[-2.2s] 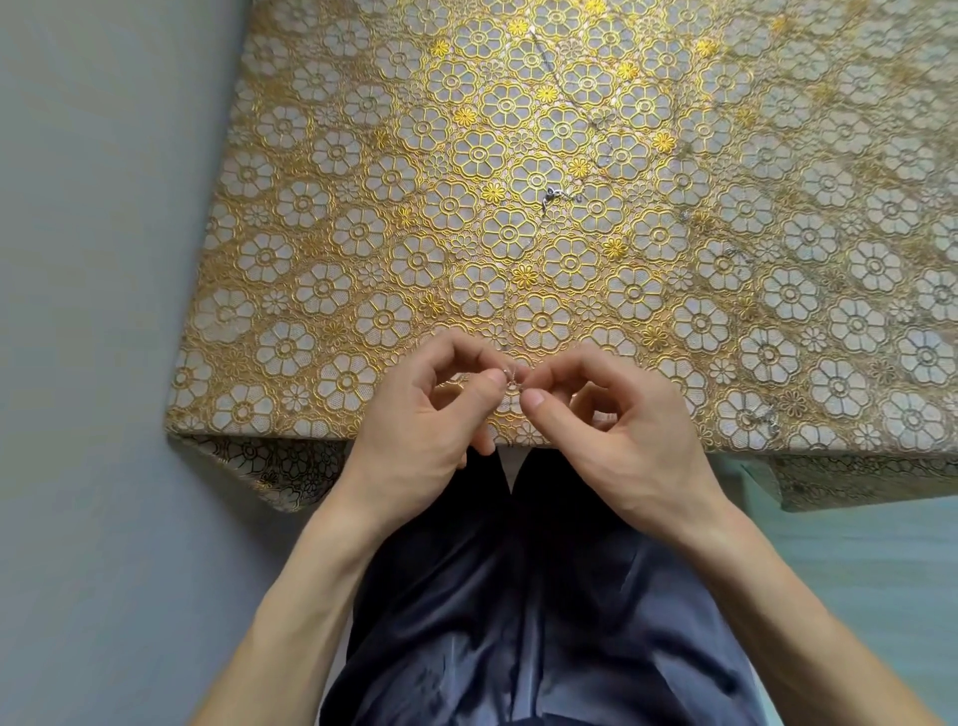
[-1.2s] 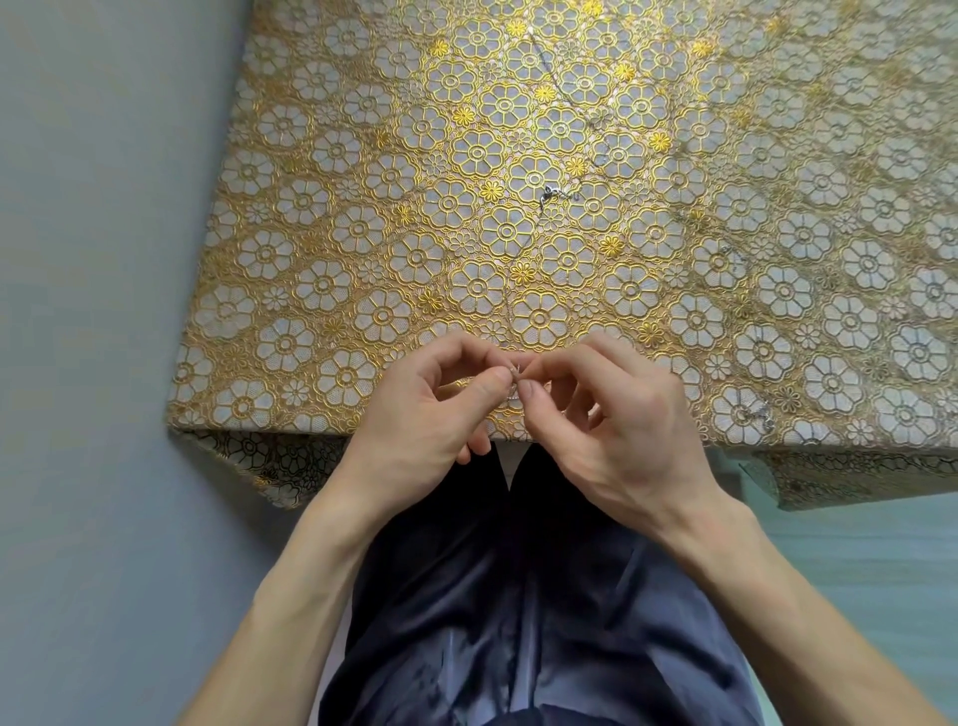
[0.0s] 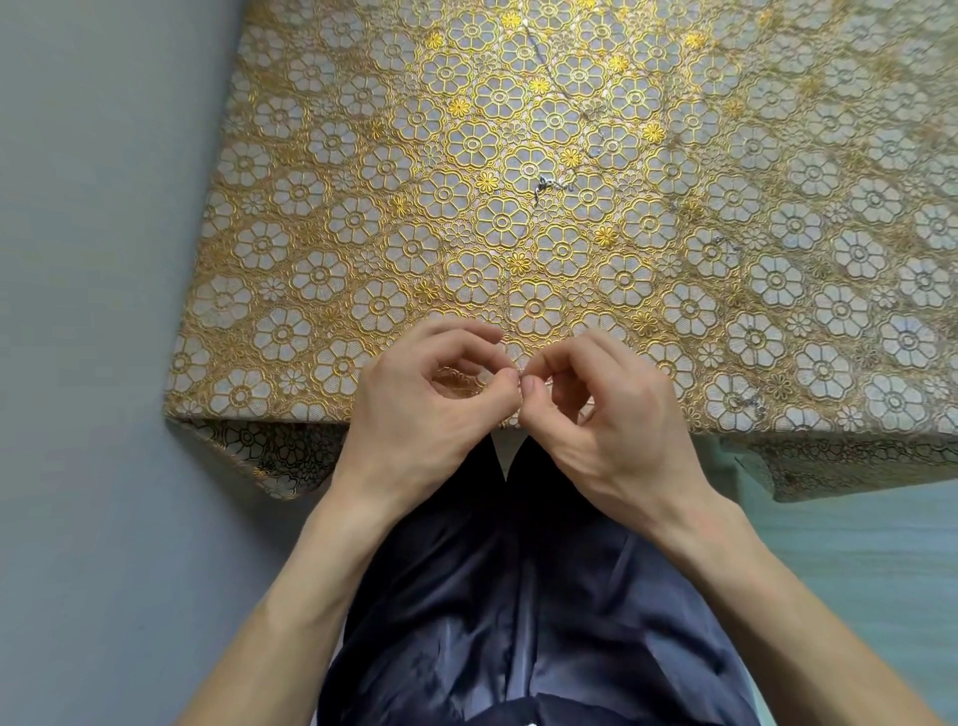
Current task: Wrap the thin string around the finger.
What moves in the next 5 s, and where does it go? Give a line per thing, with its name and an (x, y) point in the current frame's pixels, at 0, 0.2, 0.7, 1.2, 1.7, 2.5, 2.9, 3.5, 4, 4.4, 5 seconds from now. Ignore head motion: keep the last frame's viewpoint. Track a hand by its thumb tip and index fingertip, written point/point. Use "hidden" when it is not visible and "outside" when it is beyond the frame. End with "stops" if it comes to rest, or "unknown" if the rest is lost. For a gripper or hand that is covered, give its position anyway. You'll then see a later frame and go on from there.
thin string with small dark beads: (521, 377) (521, 378) (524, 382) (526, 371) (520, 368) (530, 390) stops
left hand: (514, 374)/(515, 372) (518, 371)/(517, 375) (528, 375)/(524, 374) (530, 363)/(522, 363) (502, 359)/(503, 362) (528, 394)/(526, 390) (528, 403)/(526, 398) (525, 396)/(524, 398) (534, 395)/(529, 396) (535, 391)/(532, 390) (528, 402)/(533, 407)
right hand: (530, 375)/(533, 376) (532, 378)/(535, 380) (534, 379)/(536, 379) (535, 369)/(538, 378) (546, 374)/(547, 372) (542, 388)/(545, 387) (536, 396)/(542, 395) (552, 397)/(552, 394) (546, 395)/(546, 392) (536, 391)/(537, 405) (539, 405)/(537, 404)

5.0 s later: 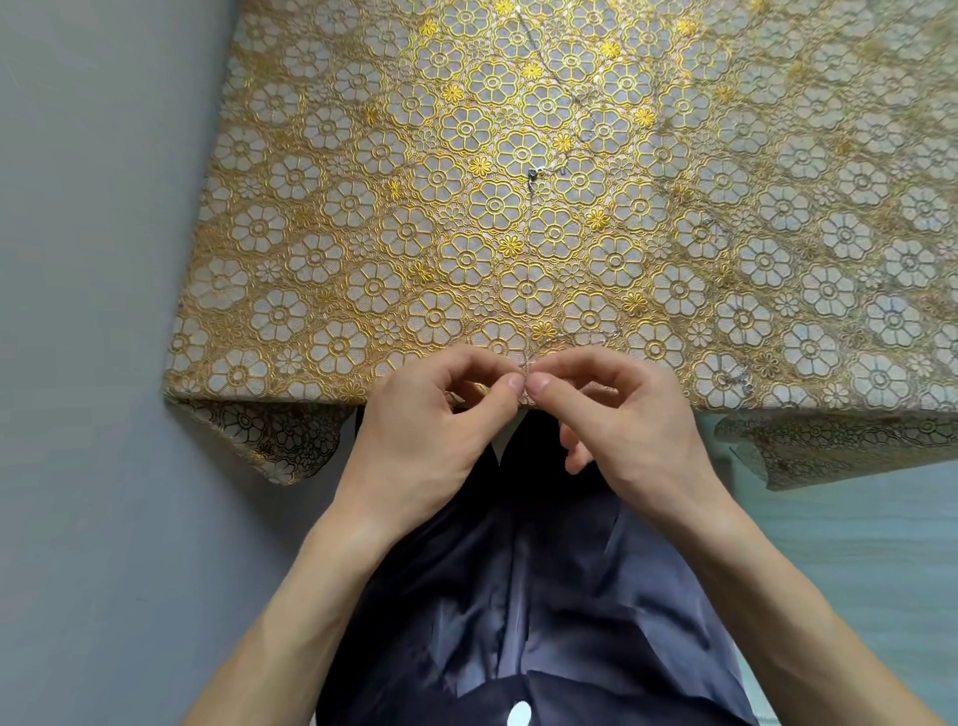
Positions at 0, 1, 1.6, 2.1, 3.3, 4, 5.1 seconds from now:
thin string with small dark beads: (525, 368) (522, 384) (521, 384) (519, 388) (527, 387) (526, 360) (525, 360)
left hand: (519, 378)/(524, 382) (518, 386)/(513, 389) (518, 381)/(509, 385) (516, 393)/(508, 402) (519, 378)/(513, 383) (528, 359)/(516, 363) (516, 360)/(517, 356)
right hand: (530, 380)/(527, 379) (525, 382)/(527, 394) (525, 377)/(524, 386) (526, 379)/(526, 371) (534, 376)/(538, 393) (529, 360)/(536, 367) (526, 359)/(532, 376)

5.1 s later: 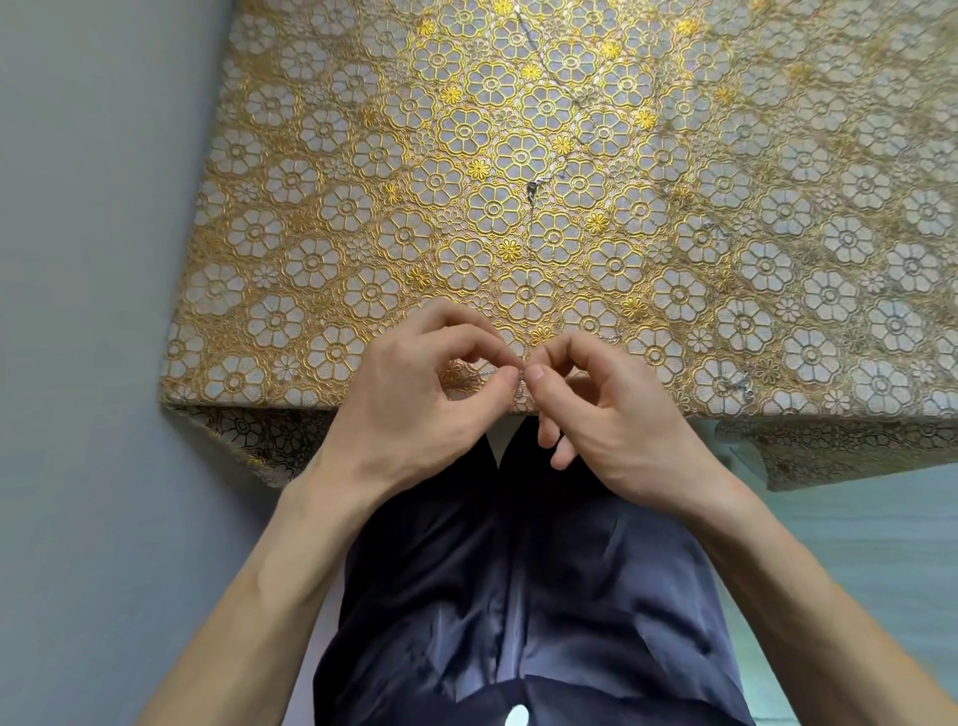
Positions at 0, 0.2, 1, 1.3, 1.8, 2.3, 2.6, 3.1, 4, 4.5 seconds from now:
right hand: (525, 366)/(531, 384) (523, 366)/(531, 378) (523, 363)/(533, 378) (528, 368)/(530, 376) (529, 365)/(532, 373) (525, 362)/(533, 381) (533, 363)/(525, 353) (539, 359)/(541, 361) (534, 374)/(533, 383) (545, 348)/(546, 365)

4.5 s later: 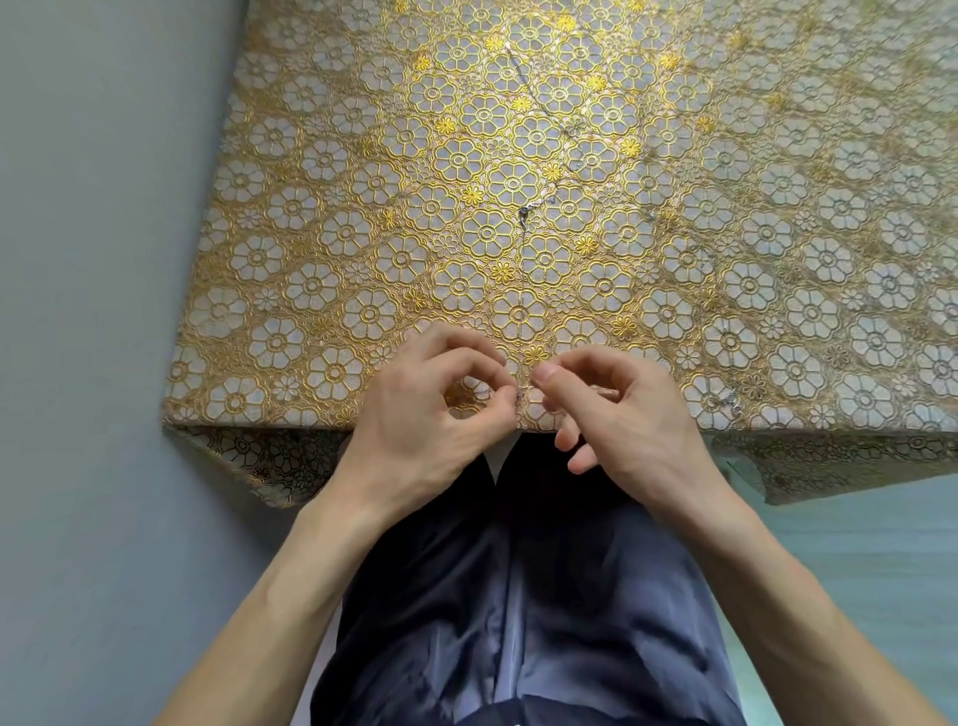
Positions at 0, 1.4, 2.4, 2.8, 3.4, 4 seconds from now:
left hand: (515, 387)/(511, 390) (503, 364)/(502, 368) (514, 380)/(510, 381) (527, 383)/(514, 382) (535, 378)/(522, 383) (523, 385)/(519, 387)
right hand: (537, 367)/(539, 383) (530, 364)/(535, 375) (532, 371)/(534, 375) (532, 384)/(532, 388) stops

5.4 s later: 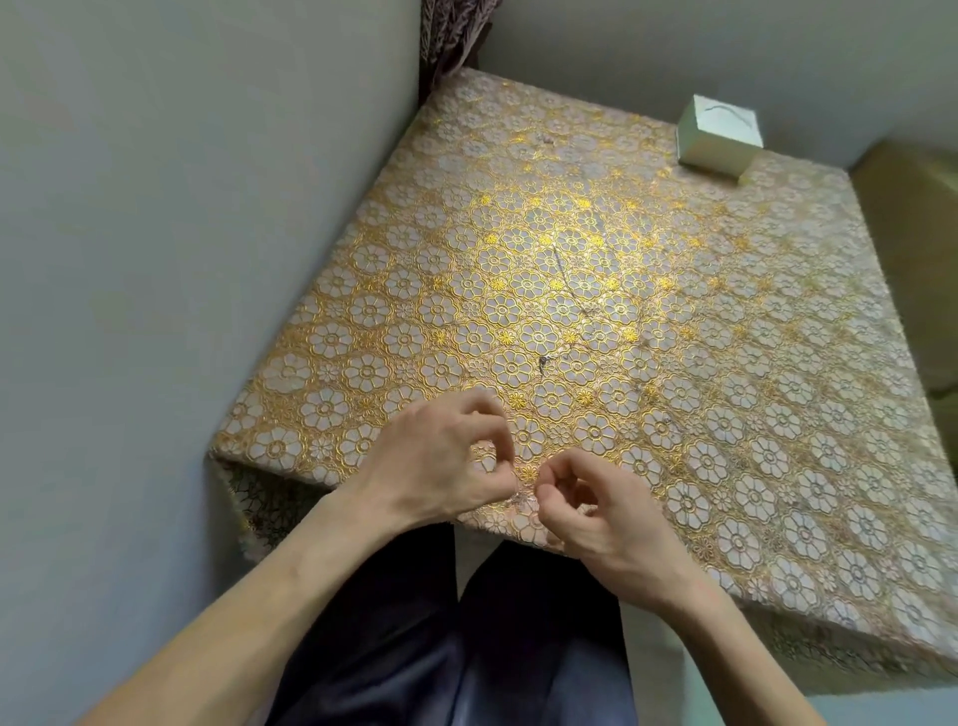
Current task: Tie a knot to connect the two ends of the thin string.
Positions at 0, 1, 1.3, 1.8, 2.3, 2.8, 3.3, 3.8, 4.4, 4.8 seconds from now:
thin string with small dark beads: (524, 491) (501, 503) (498, 499) (509, 497) (502, 501) (516, 495) (523, 497) (544, 497) (578, 470) (565, 459)
left hand: (520, 469)/(507, 469) (482, 504)/(482, 496) (480, 506)/(481, 499) (480, 507)/(476, 501) (480, 505)/(478, 501) (481, 505)/(477, 500) (479, 505)/(476, 497) (479, 494)/(468, 488) (567, 475)/(559, 470) (548, 436)/(544, 437)
right hand: (537, 492)/(540, 502) (508, 476)/(529, 482) (511, 467)/(527, 485) (536, 452)/(529, 476) (511, 498)/(516, 494) (539, 480)/(539, 488) (553, 479)/(554, 475) (590, 483)/(585, 475) (605, 479)/(595, 472) (589, 489)/(590, 468)

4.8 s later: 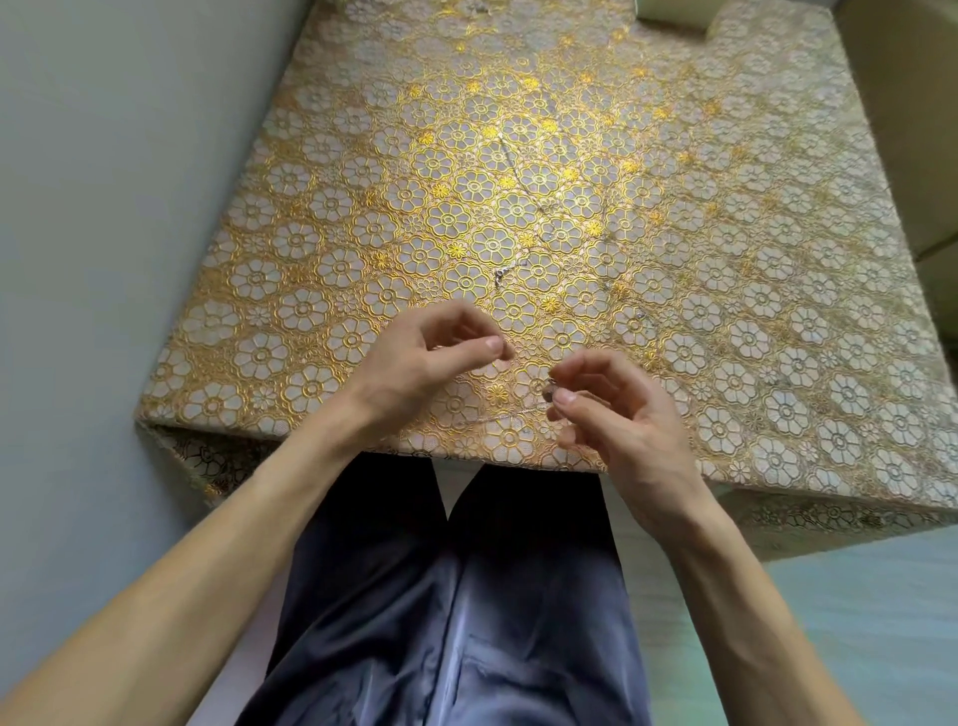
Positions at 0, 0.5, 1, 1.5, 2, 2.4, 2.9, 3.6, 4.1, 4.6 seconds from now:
thin string with small dark beads: (527, 370) (515, 348) (491, 336) (466, 338) (533, 361) (506, 351) (468, 329) (479, 361) (471, 336) (479, 300)
left hand: (506, 347)/(503, 349) (474, 307)/(476, 309) (440, 312)/(436, 310) (398, 329)/(400, 327) (529, 378)/(535, 344) (468, 336)/(480, 344) (387, 300)/(401, 305) (429, 335)/(459, 349) (406, 297)/(426, 304) (387, 274)/(401, 270)
right hand: (556, 397)/(554, 375) (558, 388)/(551, 375) (568, 373)/(562, 362) (561, 369)/(556, 352) (548, 371)/(537, 357) (558, 365)/(546, 353) (563, 378)/(551, 375) (536, 392)/(532, 415) (549, 390)/(549, 421) (642, 347)/(633, 363)

